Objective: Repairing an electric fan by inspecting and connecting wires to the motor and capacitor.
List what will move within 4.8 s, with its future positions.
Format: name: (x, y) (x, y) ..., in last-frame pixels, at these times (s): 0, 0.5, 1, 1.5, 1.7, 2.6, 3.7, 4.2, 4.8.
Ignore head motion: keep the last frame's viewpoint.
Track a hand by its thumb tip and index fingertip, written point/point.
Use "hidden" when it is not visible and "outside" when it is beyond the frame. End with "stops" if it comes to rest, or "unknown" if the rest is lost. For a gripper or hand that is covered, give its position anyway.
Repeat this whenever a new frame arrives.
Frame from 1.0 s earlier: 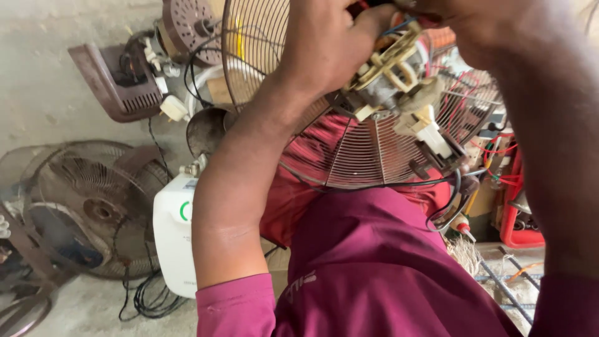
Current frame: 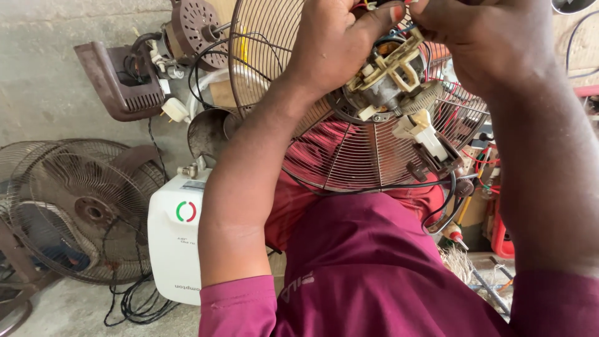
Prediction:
black rotary fan switch with wires: hidden hidden (388, 1) (391, 1) (394, 3) hidden outside outside outside
metal safety pin: hidden hidden (390, 17) (399, 23) (403, 26) hidden outside outside (388, 11)
left hand: (401, 6)/outside (400, 12)/outside (402, 16)/(394, 16) (404, 21)/(393, 24) (403, 19)/(389, 20) (414, 30)/(414, 19) outside (407, 4)/(374, 8) (402, 13)/(391, 7)
right hand: (423, 22)/(427, 21) (423, 19)/(432, 18) (428, 23)/(433, 23) (445, 28)/(436, 20) (428, 20)/(427, 32) (425, 30)/(420, 28) (438, 9)/outside (439, 9)/outside (428, 5)/(419, 2)

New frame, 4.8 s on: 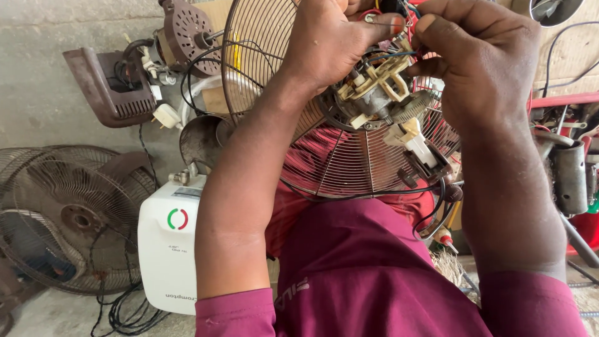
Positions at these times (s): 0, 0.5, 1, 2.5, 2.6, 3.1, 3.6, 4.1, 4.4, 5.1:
black rotary fan switch with wires: (392, 6) (394, 5) (388, 8) hidden hidden (387, 6) (391, 7) (390, 8) (395, 10) (401, 15)
metal safety pin: (387, 22) (395, 22) hidden hidden hidden hidden hidden (389, 21) (396, 25) (406, 37)
left hand: (399, 24)/(389, 19) (404, 20)/(391, 11) (375, 19)/(370, 8) (409, 0)/(388, 21) unknown
right hand: (426, 17)/(418, 14) (433, 8)/(431, 18) (445, 24)/(443, 22) (414, 32)/(418, 24) (425, 29)/(429, 19) (427, 17)/(422, 14) (425, 12)/(424, 16) (426, 19)/(429, 24) (428, 19)/(433, 20) (430, 8)/(419, 2)

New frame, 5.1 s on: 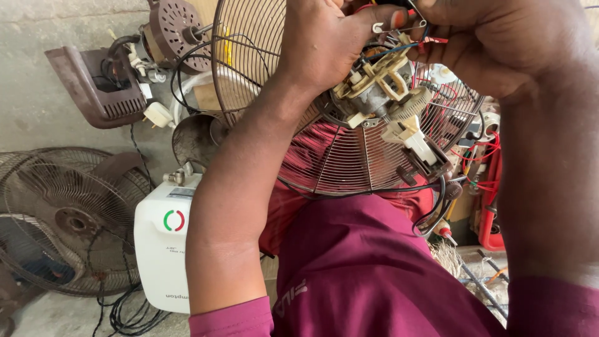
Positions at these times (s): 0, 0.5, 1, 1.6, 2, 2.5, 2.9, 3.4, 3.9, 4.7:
black rotary fan switch with wires: (393, 3) hidden hidden (390, 5) (389, 8) (386, 10) (386, 11) (384, 6) (376, 3) outside
metal safety pin: (400, 27) (403, 30) (403, 24) (400, 28) (397, 36) (393, 37) (397, 34) (391, 17) (391, 24) hidden
left hand: (399, 10)/(387, 14) (403, 11)/(385, 9) (398, 8)/(390, 2) (394, 15)/(385, 4) (395, 20)/(386, 15) (395, 22)/(372, 19) (387, 21)/(380, 22) (391, 23)/(381, 15) (390, 19)/(388, 24) outside/(368, 15)
right hand: outside (422, 1)/outside (415, 12)/(432, 12) (425, 5)/(423, 9) (411, 14)/(409, 3) (415, 16)/(411, 18) (407, 14)/(408, 13) (407, 13)/(421, 37) (413, 34)/(424, 35) (555, 9)/(537, 5)

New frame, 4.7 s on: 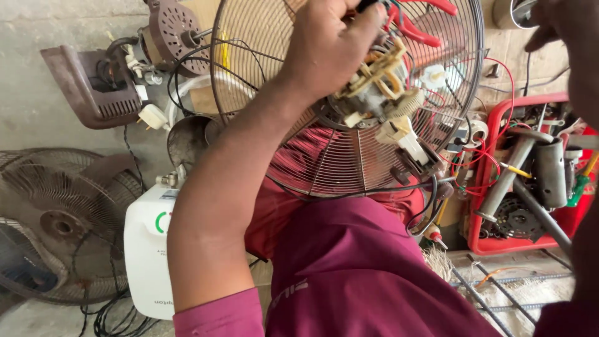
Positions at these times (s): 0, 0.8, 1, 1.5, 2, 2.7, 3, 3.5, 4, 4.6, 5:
black rotary fan switch with wires: (370, 5) (368, 4) (368, 3) (370, 3) (367, 5) (360, 2) (357, 1) outside (363, 3) outside outside
metal safety pin: hidden (509, 12) hidden hidden hidden hidden (538, 103) (527, 130) (494, 96) (467, 66) hidden
left hand: (380, 6)/(372, 22) (380, 10)/(378, 17) (381, 10)/(380, 16) (383, 12)/(372, 33) (379, 13)/(372, 21) (426, 28)/outside (353, 11)/outside (336, 51)/outside (369, 41)/outside (365, 14)/outside (372, 22)/outside
right hand: (545, 21)/(528, 17) (512, 29)/(526, 29) (483, 11)/(489, 8) (417, 14)/(428, 16) (399, 11)/outside (556, 79)/(559, 69) (541, 123)/(542, 112) (529, 149)/(526, 144) (541, 167)/(546, 165) (469, 67)/(478, 65) (462, 47)/(469, 43)

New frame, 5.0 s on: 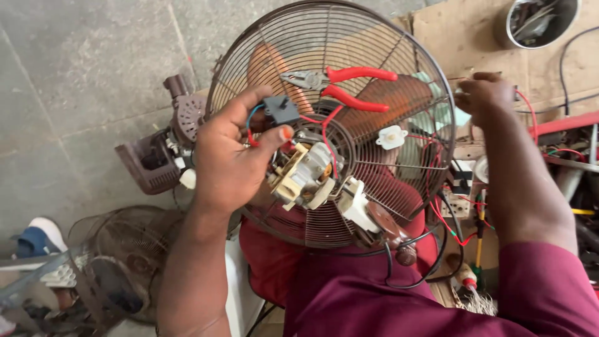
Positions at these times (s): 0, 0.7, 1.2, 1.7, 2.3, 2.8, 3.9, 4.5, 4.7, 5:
black rotary fan switch with wires: (280, 110) (305, 106) (312, 108) (313, 124) (326, 134) (324, 135) (351, 139) (346, 145) stops
dark brown plastic knob: (506, 101) (506, 101) (483, 101) (432, 103) (397, 137) (421, 185) (431, 181) (404, 126) (399, 126) (396, 128)
left hand: (288, 130)/(274, 92) (319, 123)/(294, 82) (320, 125)/(306, 85) (322, 141)/(314, 105) (335, 150)/(326, 114) (334, 150)/(329, 119) (351, 157)/(360, 123) (352, 164)/(353, 127) stops
right hand: (465, 80)/(475, 73) (529, 83)/(529, 84) (497, 91)/(508, 89) (444, 111)/(464, 98) (405, 145)/(414, 143) (431, 194)/(438, 171) (431, 196)/(445, 181) (423, 129)/(420, 117) (414, 134)/(411, 118) (410, 135)/(405, 117)

